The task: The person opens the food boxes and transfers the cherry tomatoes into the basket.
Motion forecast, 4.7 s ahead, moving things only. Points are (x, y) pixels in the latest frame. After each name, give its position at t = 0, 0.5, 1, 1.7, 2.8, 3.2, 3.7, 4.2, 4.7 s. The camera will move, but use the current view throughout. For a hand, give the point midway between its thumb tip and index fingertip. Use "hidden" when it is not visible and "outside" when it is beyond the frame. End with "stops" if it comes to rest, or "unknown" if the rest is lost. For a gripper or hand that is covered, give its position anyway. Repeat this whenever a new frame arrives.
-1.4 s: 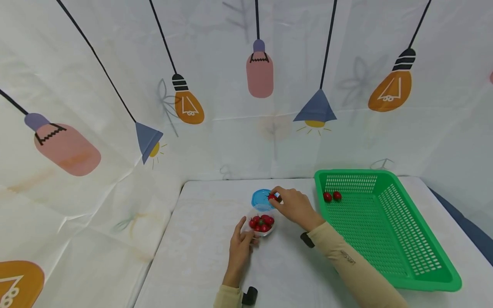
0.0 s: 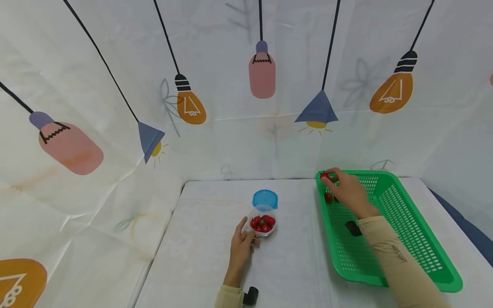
red cherry tomato: (324, 177) (343, 182) (348, 187) (350, 194) (355, 197) stops
right hand: (327, 177) (346, 183) (352, 190) (353, 198) (352, 185) (344, 176) (327, 175) (300, 186) (280, 201)

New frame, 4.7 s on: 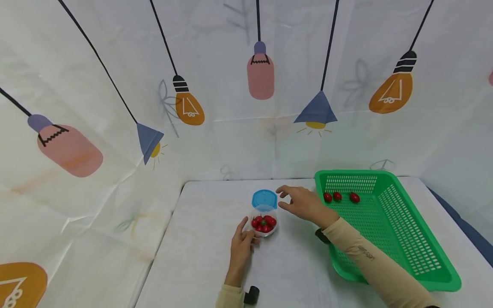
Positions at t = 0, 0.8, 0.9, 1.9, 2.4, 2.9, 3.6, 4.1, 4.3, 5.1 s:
red cherry tomato: (271, 221) (271, 221) (270, 219) (270, 219) (268, 214) (272, 199) (292, 185) (320, 174) (328, 175) (346, 188)
right hand: (279, 202) (270, 222) (269, 224) (268, 227) (267, 219) (271, 203) (291, 189) (320, 176) (329, 176) (346, 191)

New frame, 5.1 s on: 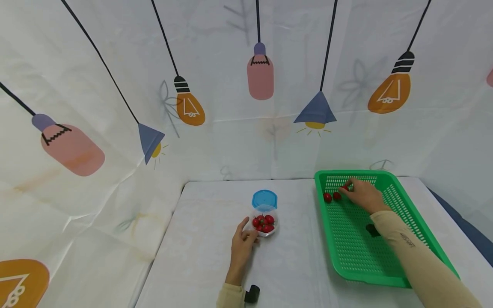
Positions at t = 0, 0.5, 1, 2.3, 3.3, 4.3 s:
red cherry tomato: (345, 187) (344, 193) (344, 196) stops
right hand: (346, 191) (347, 196) (347, 195) (292, 193) (268, 224) (262, 232)

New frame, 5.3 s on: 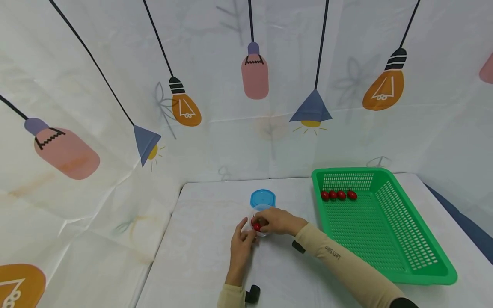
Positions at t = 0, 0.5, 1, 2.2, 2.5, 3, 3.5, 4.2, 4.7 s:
red cherry tomato: (260, 222) (260, 222) (260, 222) (262, 218) (263, 214) (277, 199) (297, 179) (328, 172) (346, 178)
right hand: (257, 231) (257, 231) (258, 231) (259, 228) (263, 219) (277, 203) (297, 183) (329, 175) (348, 180)

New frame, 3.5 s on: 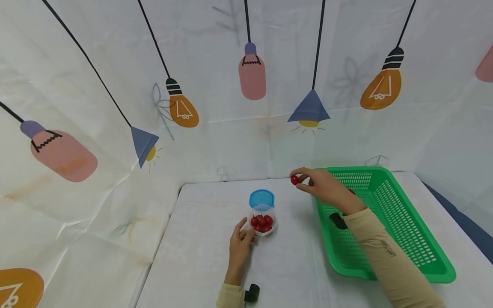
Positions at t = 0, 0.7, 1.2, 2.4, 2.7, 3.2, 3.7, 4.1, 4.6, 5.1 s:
red cherry tomato: (295, 180) (326, 172) (344, 178) (356, 191) stops
right hand: (296, 184) (327, 175) (347, 180) (360, 195) (360, 196) (360, 194) (347, 182) (323, 175) (299, 186) (280, 198)

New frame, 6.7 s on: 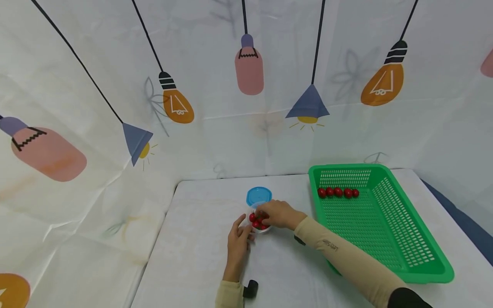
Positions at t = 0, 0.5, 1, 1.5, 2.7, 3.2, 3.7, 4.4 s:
red cherry tomato: (259, 216) (259, 216) (259, 216) (259, 215) (257, 212) (264, 200) (275, 188) (302, 175)
right hand: (260, 223) (260, 224) (259, 223) (259, 224) (257, 217) (262, 204) (274, 191) (302, 178)

